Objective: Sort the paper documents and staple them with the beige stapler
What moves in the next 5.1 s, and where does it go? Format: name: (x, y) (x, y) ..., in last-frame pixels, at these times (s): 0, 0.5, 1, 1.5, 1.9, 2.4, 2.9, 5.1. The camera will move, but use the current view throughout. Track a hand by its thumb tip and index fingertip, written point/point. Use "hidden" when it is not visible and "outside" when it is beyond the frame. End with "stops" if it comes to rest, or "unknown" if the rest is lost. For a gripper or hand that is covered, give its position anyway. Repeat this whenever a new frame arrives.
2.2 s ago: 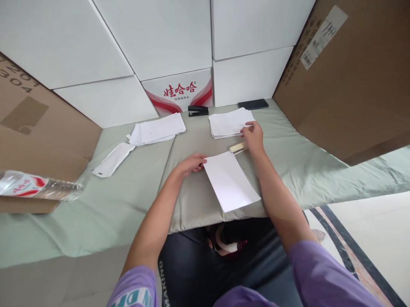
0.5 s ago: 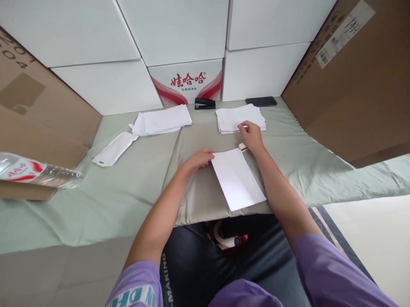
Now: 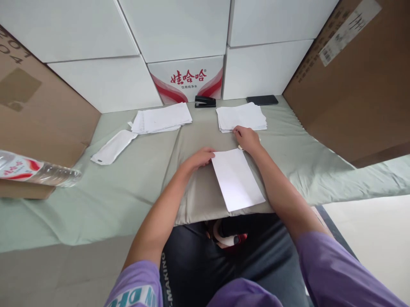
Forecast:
beige stapler: (243, 147) (253, 140) (247, 143) (253, 141) stops
blank white paper set: (237, 179) (235, 176) (223, 158) (211, 138) (209, 120) (220, 116) (218, 121) (240, 116)
right hand: (236, 132)/(233, 133) (240, 135)/(234, 134) (246, 127)/(239, 127) (235, 128)/(233, 130) (230, 130)/(228, 124) (240, 122)/(242, 126) (232, 128)/(236, 131) (264, 121)/(264, 119)

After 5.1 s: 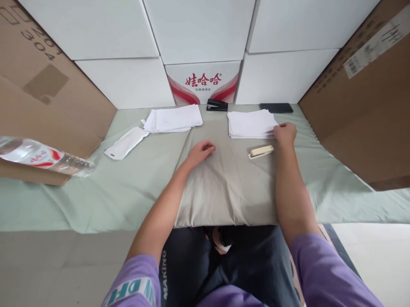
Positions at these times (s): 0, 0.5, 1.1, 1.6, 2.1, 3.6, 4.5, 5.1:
paper set with pencil scribbles: (177, 118) (177, 118) (177, 118) (180, 116) (178, 117) (200, 141) (212, 144) (207, 147)
left hand: (214, 149)/(214, 150) (235, 125)/(235, 115) (216, 125)/(212, 114) (192, 126)/(192, 127) (183, 121)/(184, 129) (198, 136)/(193, 146) (214, 155)/(212, 152) (193, 134)/(191, 130)
right hand: (276, 130)/(276, 128) (276, 131)/(276, 124) (278, 130)/(278, 125) (277, 123)/(278, 119) (270, 117)/(271, 111) (219, 145)/(217, 149) (228, 145)/(227, 145) (233, 141)/(232, 139)

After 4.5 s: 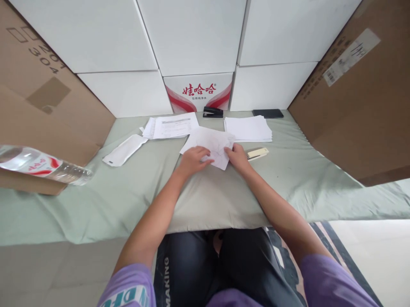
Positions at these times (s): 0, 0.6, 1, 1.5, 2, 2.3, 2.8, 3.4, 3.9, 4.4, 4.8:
beige stapler: (258, 153) (258, 153) (258, 153) (258, 153) (258, 153) (258, 153) (236, 160) stops
paper set with pencil scribbles: (210, 146) (211, 145) (212, 147) (215, 146) (213, 152) (222, 177) (228, 194) stops
left hand: (212, 158)/(210, 156) (191, 139)/(189, 135) (195, 143)/(192, 140) (197, 143)/(197, 141) (200, 153)/(201, 151) (208, 164)/(208, 163) (216, 169)/(214, 169) (219, 169)/(217, 171) (219, 170)/(218, 171) stops
right hand: (225, 148)/(224, 148) (230, 144)/(229, 142) (228, 143)/(228, 137) (229, 143)/(229, 144) (252, 131)/(249, 130) (256, 140)/(255, 143) (236, 145)/(234, 150) (236, 145)/(234, 150) (233, 150)/(231, 152) stops

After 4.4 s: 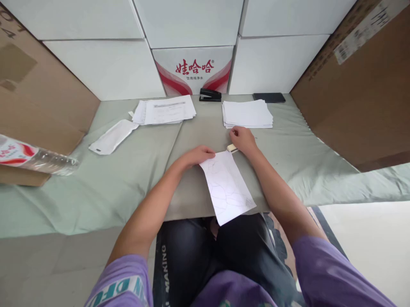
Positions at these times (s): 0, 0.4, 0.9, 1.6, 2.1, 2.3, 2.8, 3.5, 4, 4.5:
paper set with pencil scribbles: (227, 186) (227, 185) (227, 185) (228, 186) (226, 187) (226, 185) (227, 189) (212, 129) (247, 108) (249, 112)
left hand: (217, 158)/(217, 162) (216, 158)/(216, 162) (217, 159)/(216, 162) (221, 152)/(229, 153) (221, 155)/(230, 152) (228, 159)/(230, 145) (226, 151)/(224, 151) (181, 126)/(179, 128) (189, 128)/(188, 127) (189, 129)/(189, 127)
right hand: (232, 134)/(230, 137) (231, 133)/(230, 137) (228, 135)/(227, 138) (229, 134)/(228, 138) (229, 135)/(227, 136) (231, 131)/(228, 132) (234, 128)/(229, 130) (239, 123)/(238, 128) (265, 104)/(264, 105) (268, 108)/(267, 106)

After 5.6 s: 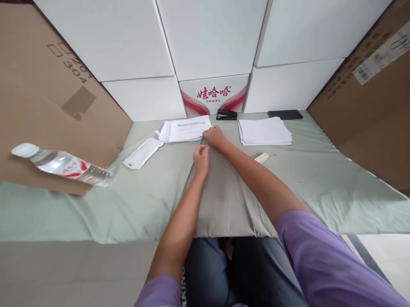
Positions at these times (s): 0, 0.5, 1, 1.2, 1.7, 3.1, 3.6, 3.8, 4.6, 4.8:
printed form set: (190, 128) (191, 126) (192, 128) (193, 126) (196, 136) (229, 139) (238, 128) (238, 125) (234, 129) (230, 132)
printed paper sheet: hidden hidden hidden hidden hidden (203, 149) (207, 145) (205, 143) (195, 127) (195, 132)
right hand: (209, 138)/(206, 138) (209, 138)/(206, 137) (213, 134)/(209, 136) (215, 133)/(212, 133) (224, 133)/(223, 128) (255, 140)/(257, 150) (259, 137)/(256, 141) (255, 141)/(252, 136) (254, 140)/(251, 139) (252, 140)/(251, 141)

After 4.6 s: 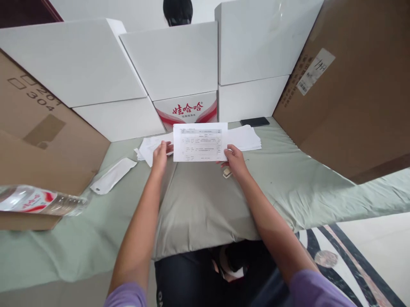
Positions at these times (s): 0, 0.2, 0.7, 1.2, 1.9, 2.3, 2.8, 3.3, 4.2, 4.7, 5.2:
printed form set: (201, 142) (199, 145) (198, 147) (202, 147) (196, 150) (188, 157) (191, 166) (192, 163) (189, 165) (198, 180) (198, 178)
printed paper sheet: (154, 148) (143, 158) stops
left hand: (162, 140)/(170, 143) (174, 147)/(178, 150) (176, 153)/(175, 162) (170, 153)/(179, 151) (177, 155)/(178, 149) (174, 161)/(172, 154) (172, 161)/(170, 157) (179, 163)/(178, 157) (175, 158)/(174, 156) (189, 173)/(187, 172) unknown
right hand: (223, 149)/(222, 149) (222, 150)/(222, 150) (222, 150)/(221, 144) (228, 148)/(230, 144) (222, 149)/(225, 147) (204, 164)/(204, 154) (207, 162)/(207, 159) (207, 163)/(207, 158) (222, 155)/(219, 152) (225, 158)/(225, 163) (223, 156)/(225, 163)

